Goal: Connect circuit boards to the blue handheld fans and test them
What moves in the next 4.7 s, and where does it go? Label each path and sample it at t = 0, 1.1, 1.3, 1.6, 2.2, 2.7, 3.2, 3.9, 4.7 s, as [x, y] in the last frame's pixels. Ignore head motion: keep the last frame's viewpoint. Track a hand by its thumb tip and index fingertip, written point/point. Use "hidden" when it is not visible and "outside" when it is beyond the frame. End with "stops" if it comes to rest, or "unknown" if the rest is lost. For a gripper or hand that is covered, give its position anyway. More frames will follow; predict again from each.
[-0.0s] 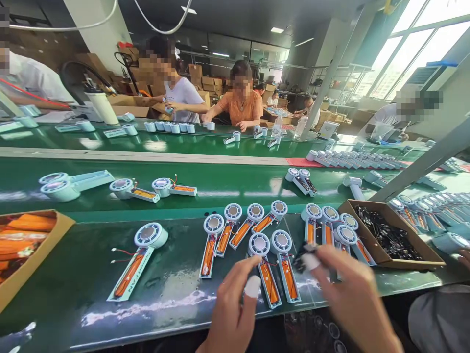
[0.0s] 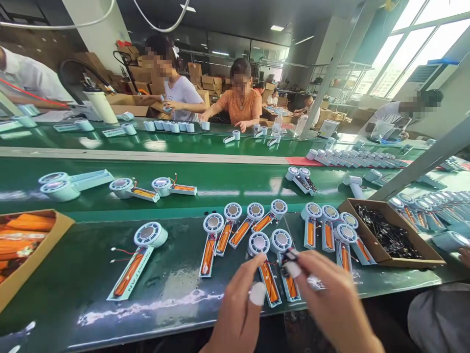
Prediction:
blue handheld fan with orange battery: [264, 269] [264, 269] [264, 269] [259, 281] stops
black circuit board: [289, 262] [253, 267] [252, 267] [251, 276] [250, 277] [253, 280] [253, 284] [250, 283] [243, 287]
left hand: [257, 284]/[262, 261] [250, 269]/[256, 265] [250, 271]/[259, 269] [255, 279]/[261, 280] [252, 278]/[259, 280] [249, 288]/[259, 289] [248, 293]/[260, 291] [243, 293]/[260, 284] [244, 294]/[249, 276]
right hand: [297, 265]/[290, 264] [271, 271]/[263, 273] [270, 269]/[265, 276] [268, 280]/[261, 283] [269, 282]/[256, 278] [270, 280]/[258, 280] [268, 282]/[257, 283] [278, 283]/[269, 270] [264, 280]/[258, 282]

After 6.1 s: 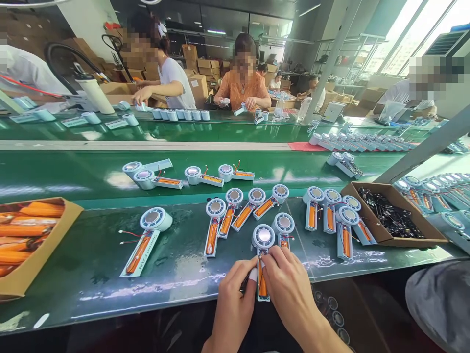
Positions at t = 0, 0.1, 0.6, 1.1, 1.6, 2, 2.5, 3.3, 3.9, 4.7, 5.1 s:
black circuit board: [251, 270] [251, 269] [240, 272] [247, 272] [244, 272] [241, 273] [250, 282] [249, 277] [246, 264] stops
left hand: [253, 274]/[263, 261] [253, 274]/[263, 262] [253, 267]/[258, 259] [251, 269]/[261, 258] [254, 268]/[263, 259] [254, 270]/[265, 263] [246, 297]/[264, 289] [241, 289]/[253, 266] [244, 267]/[252, 255] [251, 265]/[257, 270] [249, 271]/[252, 257]
right hand: [268, 262]/[263, 272] [268, 261]/[263, 272] [266, 259]/[258, 259] [267, 257]/[261, 264] [266, 260]/[262, 263] [264, 261]/[258, 264] [264, 258]/[248, 260] [256, 251]/[249, 254] [263, 256]/[258, 252] [261, 264]/[252, 266] [265, 259]/[259, 263]

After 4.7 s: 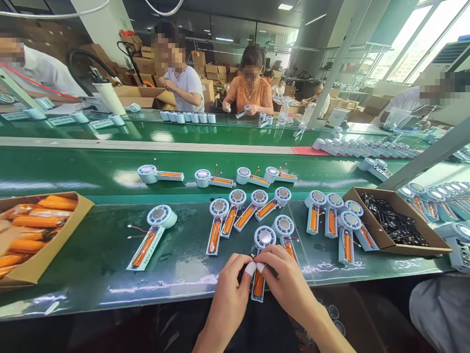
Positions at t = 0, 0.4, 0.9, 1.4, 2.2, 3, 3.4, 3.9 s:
blue handheld fan with orange battery: [261, 263] [262, 262] [261, 263] [261, 263] [267, 271] [259, 265] [255, 262] [259, 260]
black circuit board: [248, 267] [249, 264] [249, 268] [240, 272] [285, 287] [264, 271] [261, 275] [270, 274]
left hand: [253, 264]/[259, 269] [250, 270]/[254, 257] [250, 270]/[259, 258] [251, 268]/[262, 261] [267, 275]/[263, 264] unknown
right hand: [262, 264]/[253, 265] [266, 259]/[260, 262] [266, 259]/[260, 265] [262, 262]/[253, 264] [270, 260]/[268, 265] [268, 274]/[264, 278] [255, 278]/[270, 304] [265, 257]/[270, 284]

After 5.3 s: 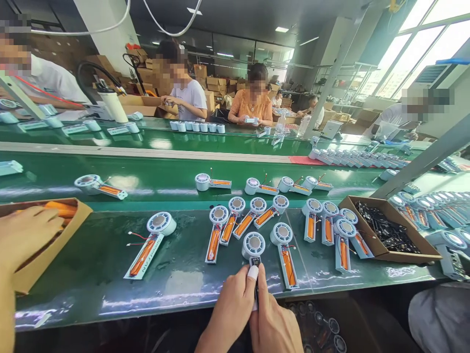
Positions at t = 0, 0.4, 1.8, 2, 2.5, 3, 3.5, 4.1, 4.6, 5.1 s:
blue handheld fan with orange battery: [253, 268] [245, 255] stops
blue handheld fan with orange battery: [285, 255] [285, 255] [283, 258] [284, 253] [285, 253] [282, 269] stops
black circuit board: [254, 275] [240, 265] stops
black circuit board: hidden hidden hidden [319, 246] [269, 278] [265, 268] [278, 270] [264, 271] [264, 270] [268, 268]
left hand: [252, 267]/[260, 279] [241, 255]/[239, 246] [277, 265]/[282, 255] [290, 260]/[291, 244] [273, 275]/[280, 284] [268, 267]/[275, 264] [282, 273]/[284, 271] [275, 268]/[278, 271] stops
right hand: [257, 307]/[261, 263] [319, 247]/[311, 235] unknown

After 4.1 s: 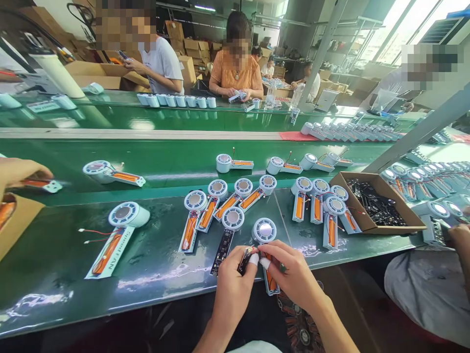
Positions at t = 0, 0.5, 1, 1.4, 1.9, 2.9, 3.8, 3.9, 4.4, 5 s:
left hand: [256, 256]/[261, 258] [259, 254]/[261, 255] [259, 254]/[260, 258] [254, 260]/[257, 276] [246, 267]/[257, 273] [237, 269]/[252, 241] [246, 260]/[253, 254] [244, 260]/[248, 249] [245, 264]/[253, 249] [246, 263]/[252, 248]
right hand: [268, 259]/[256, 252] [272, 258]/[258, 254] [272, 255]/[261, 256] [269, 254]/[260, 257] [267, 253]/[259, 258] [275, 255]/[270, 256] [259, 257]/[251, 254] [260, 256]/[252, 254] [258, 254]/[254, 257] [258, 255]/[250, 258]

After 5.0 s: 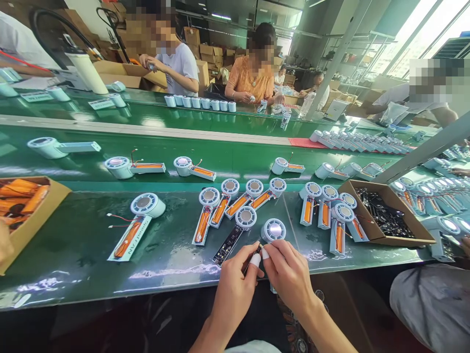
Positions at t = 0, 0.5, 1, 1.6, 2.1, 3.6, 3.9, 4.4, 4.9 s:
blue handheld fan with orange battery: [275, 254] [275, 254] [275, 254] [275, 254] [275, 254] [274, 258] [271, 260] stops
black circuit board: [251, 259] [252, 259] [253, 258] [251, 262] [249, 259] [249, 261] [249, 261] [249, 259] [263, 261]
left hand: [258, 258]/[263, 245] [259, 257]/[272, 248] [247, 263]/[263, 241] [243, 274]/[268, 255] [250, 263]/[259, 253] [255, 260]/[269, 251] [254, 262]/[267, 252] [252, 259]/[268, 255] [254, 261]/[267, 249]
right hand: [270, 252]/[261, 254] [272, 251]/[262, 249] [280, 265]/[265, 258] [276, 246]/[274, 243] [272, 250]/[263, 252] [267, 252]/[256, 251] [267, 254]/[257, 252] [264, 253]/[258, 252] [268, 255]/[262, 251]

